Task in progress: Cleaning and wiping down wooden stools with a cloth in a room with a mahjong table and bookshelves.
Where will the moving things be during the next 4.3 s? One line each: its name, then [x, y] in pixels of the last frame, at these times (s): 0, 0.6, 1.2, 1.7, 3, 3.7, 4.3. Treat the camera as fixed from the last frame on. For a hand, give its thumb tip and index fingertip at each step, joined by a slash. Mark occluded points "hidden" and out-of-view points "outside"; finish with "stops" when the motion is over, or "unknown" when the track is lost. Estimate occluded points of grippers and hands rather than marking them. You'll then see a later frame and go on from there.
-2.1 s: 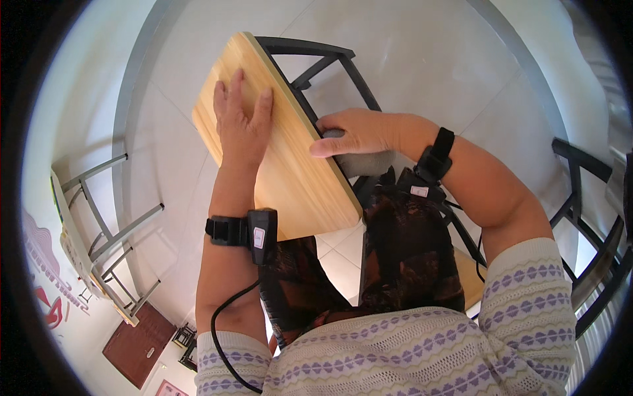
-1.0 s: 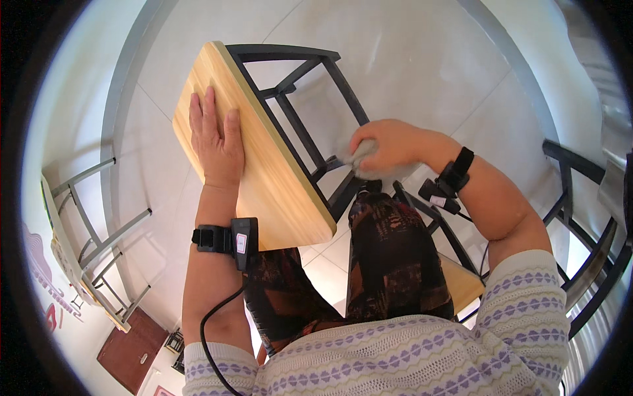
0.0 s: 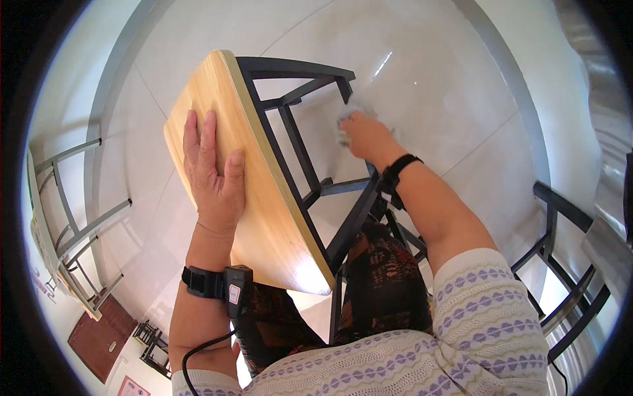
wooden stool with black metal frame: [265, 163] [261, 167] [284, 185] [291, 190] [293, 191] [297, 181] [297, 179]
gray cleaning cloth: [356, 124] [347, 91] [370, 171] [371, 191] [383, 203] [397, 165] [392, 200]
left hand: [238, 149]/[212, 113] [234, 152]/[208, 115] [262, 164]/[242, 124] [272, 165]/[253, 126] [275, 163]/[256, 123] [278, 164]/[259, 123] [280, 165]/[259, 122]
right hand: [353, 139]/[343, 128] [344, 108]/[331, 98] [375, 188]/[363, 180] [378, 213]/[366, 209] [386, 225]/[379, 221] [401, 161]/[395, 144] [391, 197]/[387, 178]

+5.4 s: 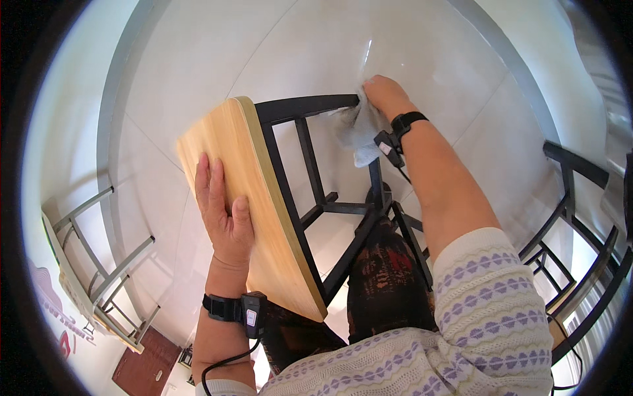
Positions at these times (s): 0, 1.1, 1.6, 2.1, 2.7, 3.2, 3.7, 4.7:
wooden stool with black metal frame: [272, 198] [279, 189] [278, 187] [277, 186] [272, 195] [271, 193] [260, 178] [259, 190]
gray cleaning cloth: [361, 127] [375, 113] [407, 138] [386, 112] [382, 152] [378, 153] [372, 165] [409, 169]
right hand: [366, 82]/[372, 88] [378, 83]/[383, 82] [414, 110]/[420, 110] [384, 95]/[389, 89] [377, 146]/[383, 126] [369, 148]/[381, 125] [367, 153]/[372, 140] [410, 163]/[420, 148]

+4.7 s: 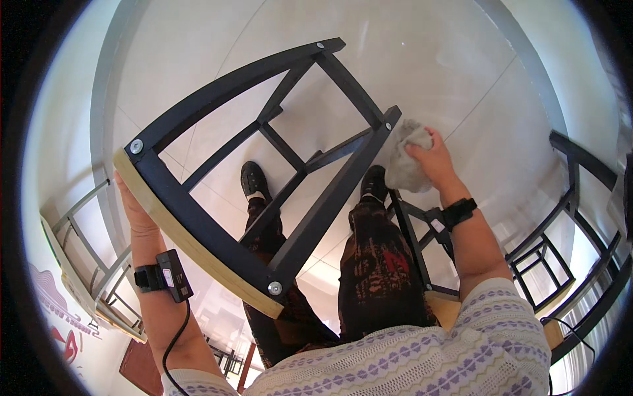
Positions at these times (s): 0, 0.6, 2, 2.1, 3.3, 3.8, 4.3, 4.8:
wooden stool with black metal frame: [242, 183] [238, 178] [250, 246] [252, 246] [242, 194] [235, 187] [247, 171] [482, 103]
gray cleaning cloth: [407, 155] [403, 126] [356, 140] [357, 141] [434, 169] [446, 245] [489, 246] [490, 273]
left hand: [125, 167]/[146, 158] [125, 154]/[145, 145] [165, 175]/[177, 186] [167, 176]/[177, 187] [151, 137]/[161, 158] [157, 163]/[163, 162] [176, 190]/[163, 186] [370, 126]/[323, 83]
right hand: [407, 149]/[419, 133] [398, 113]/[407, 100] [355, 160]/[345, 154] [354, 162]/[345, 157] [420, 183]/[417, 178] [449, 236]/[445, 223] [493, 242]/[491, 225] [497, 266]/[503, 253]

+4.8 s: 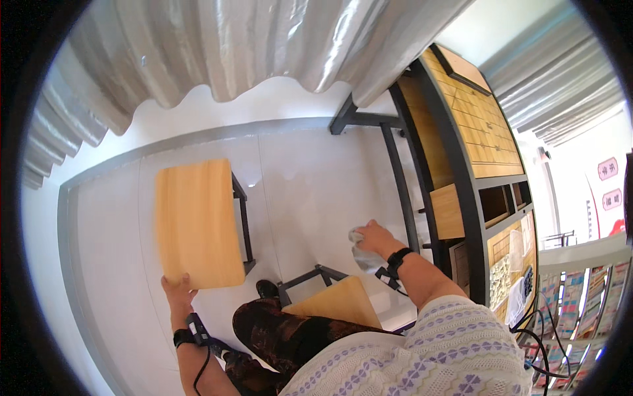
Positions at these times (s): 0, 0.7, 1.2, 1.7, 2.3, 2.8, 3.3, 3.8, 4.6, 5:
wooden stool with black metal frame: [201, 224] [241, 192] [273, 191] [298, 189] [298, 189] [298, 189] hidden hidden hidden hidden
gray cleaning cloth: [364, 252] [361, 261] [357, 266] [347, 265] [351, 232] [306, 251] [238, 278] hidden hidden outside
left hand: [186, 273]/[169, 272] [224, 238]/[213, 231] [269, 245]/[259, 236] [257, 247]/[244, 232] [222, 379]/[218, 378] [248, 380]/[243, 377] outside outside outside outside
right hand: [359, 244]/[355, 233] [357, 257]/[352, 243] [355, 267]/[350, 254] [348, 270]/[341, 259] [350, 234]/[342, 224] [325, 259]/[331, 246] [234, 288]/[226, 263] [180, 329]/[176, 310] [140, 387]/[127, 368] outside

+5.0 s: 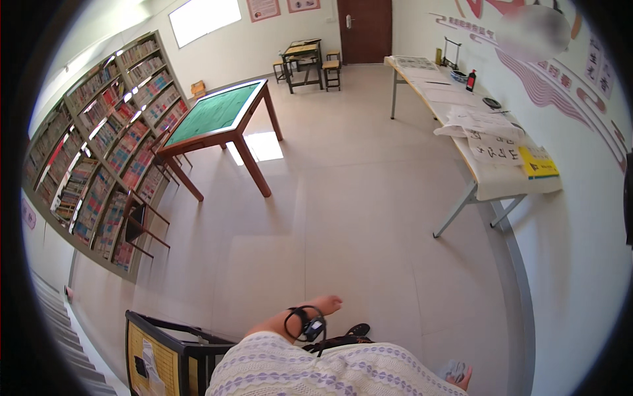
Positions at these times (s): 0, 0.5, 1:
gray cleaning cloth: [454, 373] [469, 299] [490, 289]
left hand: [341, 307]/[341, 303] [455, 308]/[460, 287] [478, 293]/[477, 283]
right hand: [453, 370]/[469, 363] [472, 310]/[481, 285] [499, 296]/[506, 277]

